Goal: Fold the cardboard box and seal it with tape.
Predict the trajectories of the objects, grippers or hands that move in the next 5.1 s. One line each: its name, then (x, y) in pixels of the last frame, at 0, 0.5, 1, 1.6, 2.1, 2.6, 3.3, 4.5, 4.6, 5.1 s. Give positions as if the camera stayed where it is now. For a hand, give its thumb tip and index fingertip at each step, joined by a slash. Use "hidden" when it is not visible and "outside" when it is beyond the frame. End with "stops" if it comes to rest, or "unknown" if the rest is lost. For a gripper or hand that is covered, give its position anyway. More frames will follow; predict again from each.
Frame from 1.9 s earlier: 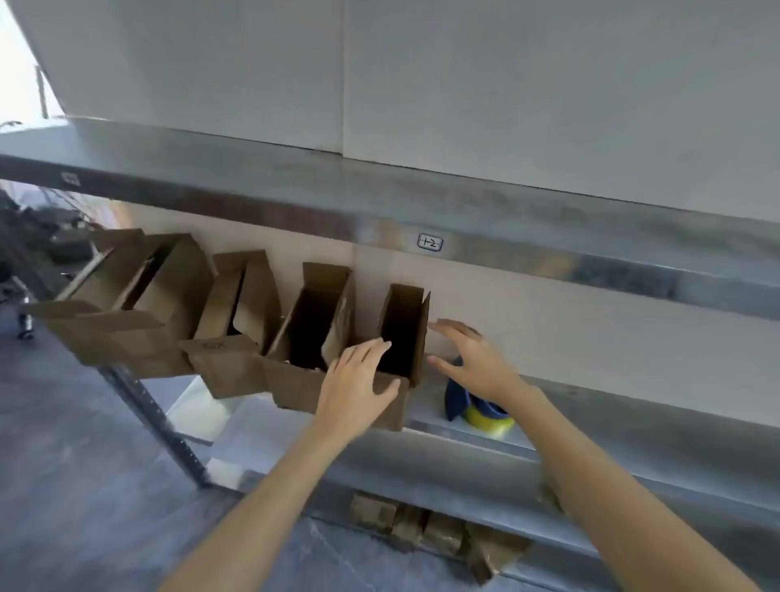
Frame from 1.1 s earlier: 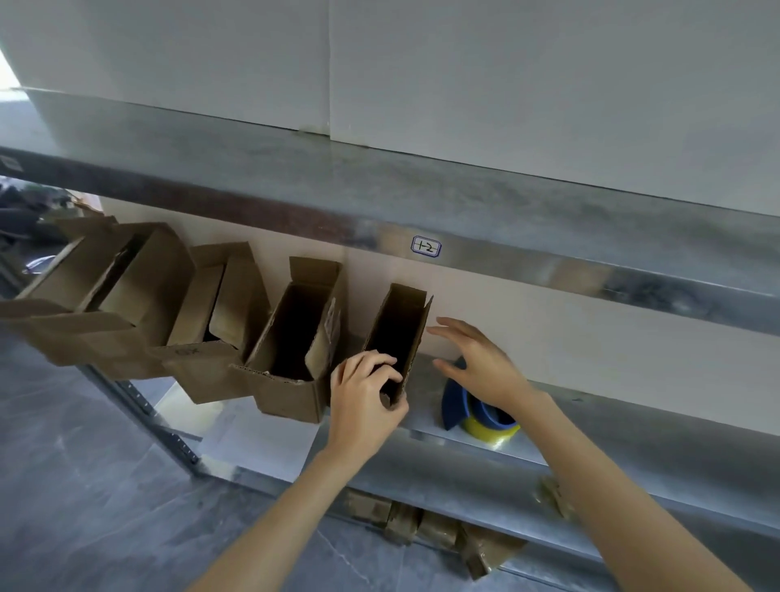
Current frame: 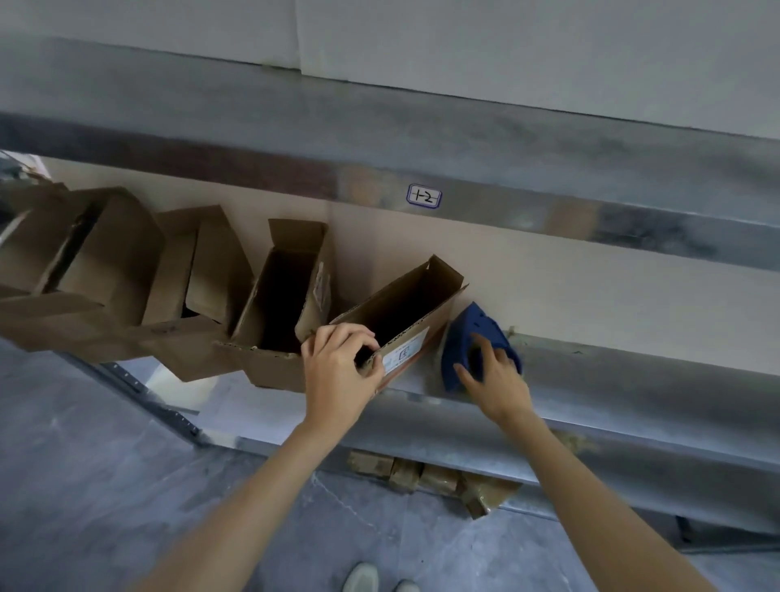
small cardboard box with white label and red stripe: (402, 323) (403, 318) (406, 317) (433, 331) (436, 328) (424, 327) (427, 338) (433, 338) stops
blue tape dispenser with yellow tape roll: (479, 345) (482, 346) (503, 350) (552, 364) (550, 367) (559, 364) stops
left hand: (379, 357)/(375, 349) (382, 356)/(379, 346) (387, 355)/(382, 347) (396, 352)/(394, 346) (391, 336)/(391, 332) (388, 328)/(385, 324) (393, 317)/(384, 296) (395, 346)/(375, 290) (394, 345)/(377, 294) (395, 342)/(387, 305)
right hand: (458, 364)/(475, 334) (470, 378)/(463, 350) (493, 383)/(488, 357) (534, 391)/(539, 346) (540, 356)/(559, 313) (483, 328)/(483, 305) (491, 321)/(494, 309) (483, 327)/(494, 300) (483, 326)/(495, 300) (476, 343)/(479, 325)

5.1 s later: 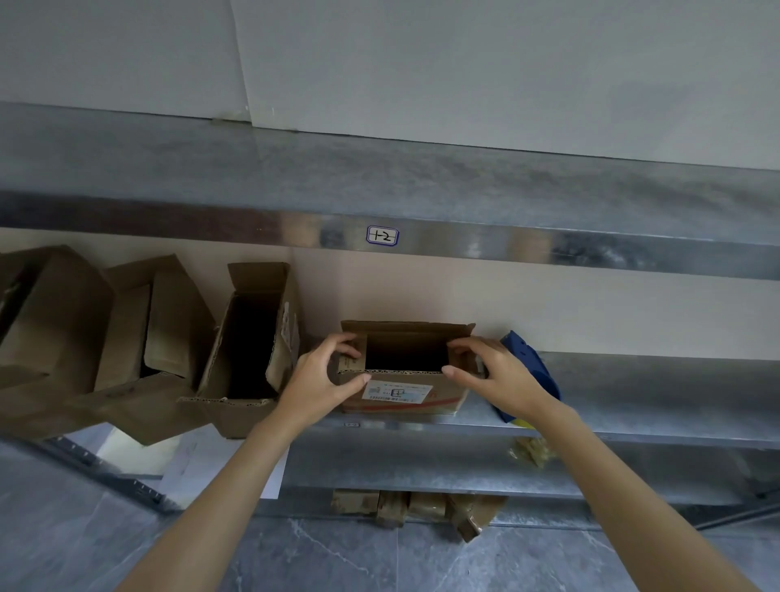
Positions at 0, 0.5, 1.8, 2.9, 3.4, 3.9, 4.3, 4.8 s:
small cardboard box with white label and red stripe: (405, 369) (405, 367) (419, 367) (432, 362) (432, 362) (433, 371) (419, 374) (414, 377)
blue tape dispenser with yellow tape roll: (531, 372) (531, 372) (531, 372) (520, 370) (524, 371) (525, 324) (447, 329) (449, 335)
left hand: (369, 374)/(357, 337) (360, 352)/(326, 313) (404, 354)/(400, 339) (404, 354)/(401, 338) (404, 354)/(401, 338) (404, 358)/(402, 342) (403, 362)/(391, 339) (398, 360)/(388, 338)
right hand: (447, 365)/(447, 346) (454, 358)/(479, 323) (437, 352)/(437, 332) (504, 391)/(518, 344) (511, 400)/(517, 342) (516, 329)/(514, 310) (438, 342)/(425, 317) (440, 348)/(429, 319)

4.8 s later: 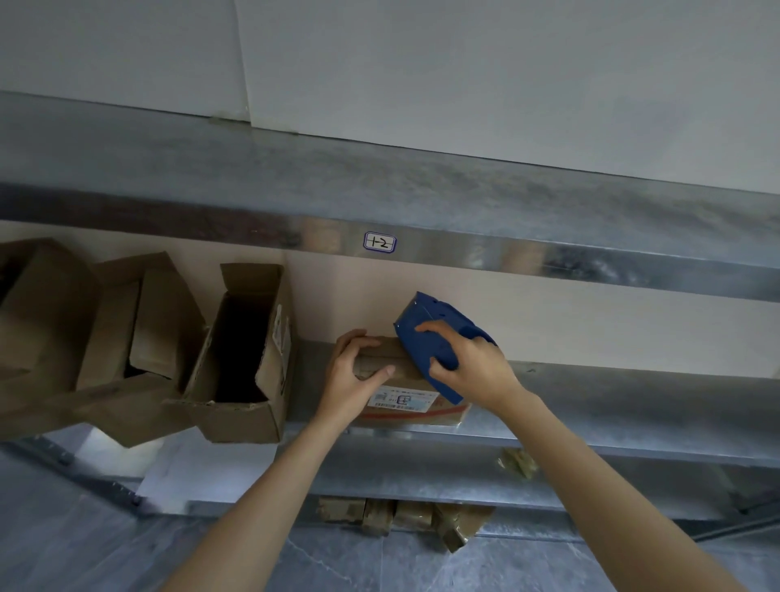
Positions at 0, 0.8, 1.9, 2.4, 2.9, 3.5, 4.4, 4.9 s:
small cardboard box with white label and red stripe: (406, 386) (389, 399) (389, 399) (389, 399) (389, 399) (412, 380) (429, 377) (429, 376)
blue tape dispenser with yellow tape roll: (444, 344) (438, 369) (440, 388) (451, 387) (522, 374) (499, 361) (509, 363) (508, 358)
left hand: (391, 367)/(381, 345) (376, 336)/(388, 326) (383, 363)/(403, 346) (382, 358)/(407, 345) (338, 330)/(352, 311) (366, 365)/(366, 327) (382, 363)/(381, 344) (382, 363)/(380, 345)
right hand: (433, 356)/(423, 326) (429, 386)/(411, 353) (434, 412)/(411, 380) (444, 415)/(422, 372) (507, 393)/(484, 354) (487, 380)/(469, 345) (492, 378)/(472, 347) (487, 369)/(470, 343)

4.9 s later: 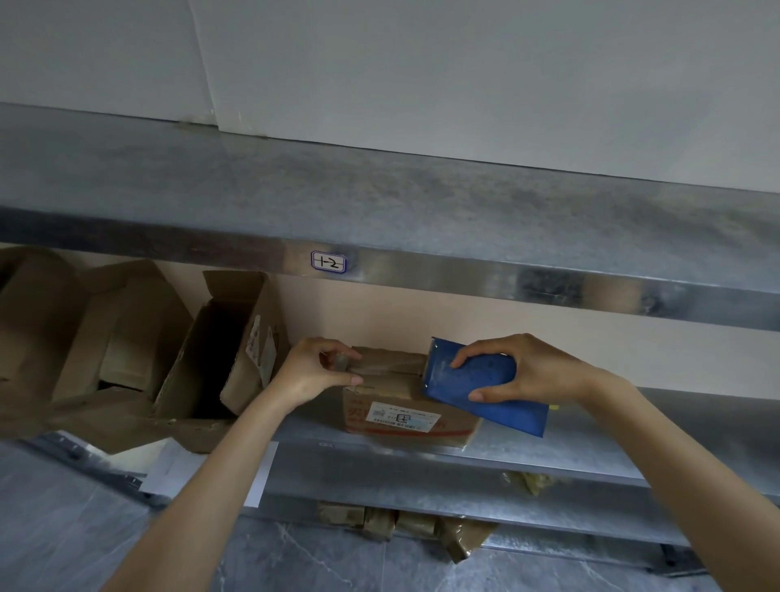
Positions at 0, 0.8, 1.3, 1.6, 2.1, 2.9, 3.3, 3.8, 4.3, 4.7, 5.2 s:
small cardboard box with white label and red stripe: (406, 398) (406, 396) (406, 396) (406, 396) (406, 396) (406, 396) (410, 397) (411, 401) (410, 404) (416, 402) (427, 404)
blue tape dispenser with yellow tape roll: (487, 386) (490, 383) (488, 385) (488, 386) (487, 387) (488, 388) (489, 389) (488, 395) (496, 405) (522, 409) (595, 419)
left hand: (363, 379)/(362, 359) (351, 371)/(353, 349) (338, 363)/(345, 349) (344, 366)/(343, 359) (342, 369)/(329, 359) (347, 365)/(333, 352) (408, 406)/(397, 345) (405, 416)/(398, 355) stops
right hand: (468, 394)/(452, 364) (469, 388)/(452, 361) (467, 390)/(451, 362) (467, 392)/(452, 363) (470, 395)/(453, 365) (469, 394)/(451, 365) (469, 396)/(452, 364) (469, 402)/(452, 372) (481, 412)/(462, 385) (507, 419)/(485, 390) (582, 431)/(557, 401)

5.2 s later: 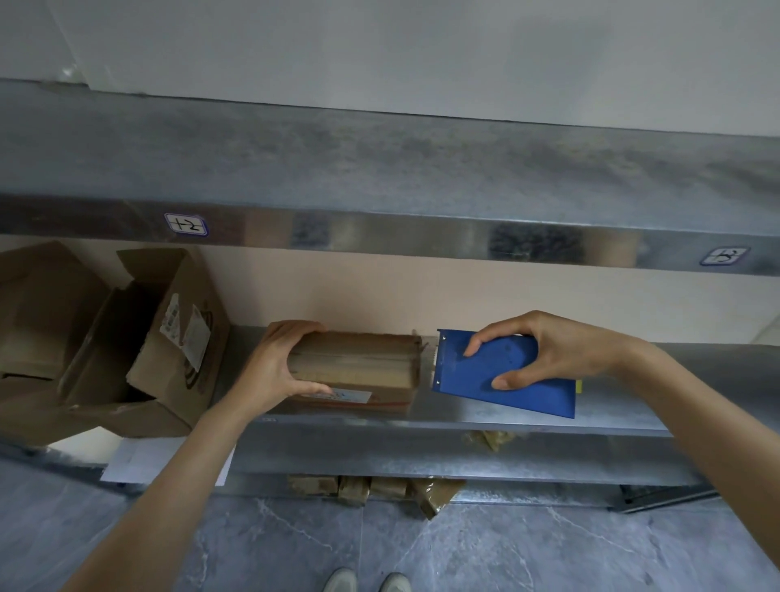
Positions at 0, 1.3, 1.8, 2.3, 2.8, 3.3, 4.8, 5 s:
small cardboard box with white label and red stripe: (353, 370) (354, 366) (352, 368) (354, 368) (354, 370) (327, 364) (320, 363) (319, 362)
blue tape dispenser with yellow tape roll: (505, 371) (508, 374) (511, 373) (470, 370) (460, 373) (452, 367) (448, 358) (448, 358)
left hand: (332, 390)/(326, 330) (337, 390)/(329, 331) (336, 389)/(327, 330) (339, 388)/(329, 330) (339, 389)/(329, 330) (316, 385)/(306, 324) (316, 387)/(299, 327) (304, 342)/(298, 319)
right hand: (492, 383)/(469, 357) (487, 383)/(470, 359) (494, 383)/(475, 357) (449, 379)/(436, 356) (434, 382)/(423, 361) (443, 378)/(436, 347) (348, 331)/(354, 303) (343, 327)/(354, 302)

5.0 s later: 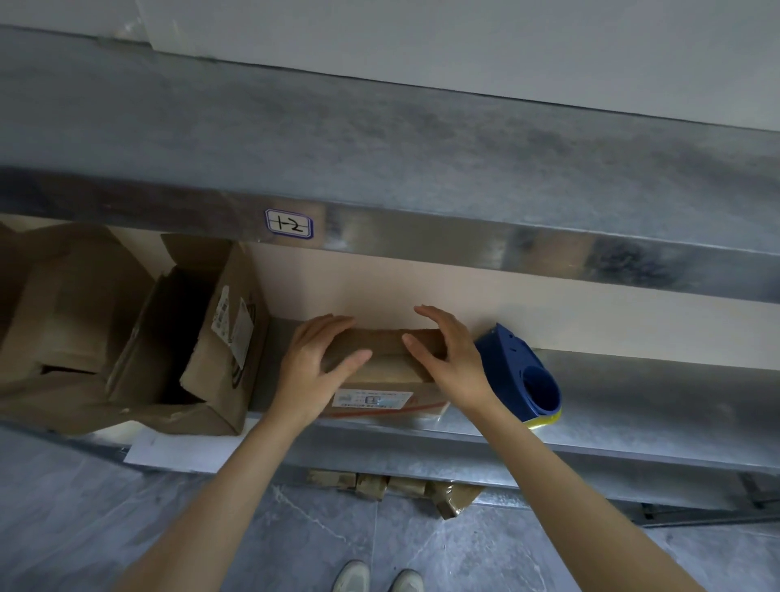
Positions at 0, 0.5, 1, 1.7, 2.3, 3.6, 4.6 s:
left hand: (368, 351)/(355, 321) (368, 345)/(351, 328) (344, 347)/(327, 316) (339, 346)/(334, 325) (359, 355)/(332, 324) (350, 367)/(331, 335) (333, 354)/(331, 345)
right hand: (406, 334)/(415, 306) (394, 338)/(421, 301) (410, 341)/(442, 295) (433, 335)/(430, 331) (417, 341)/(433, 326) (403, 361)/(438, 321) (419, 356)/(437, 329)

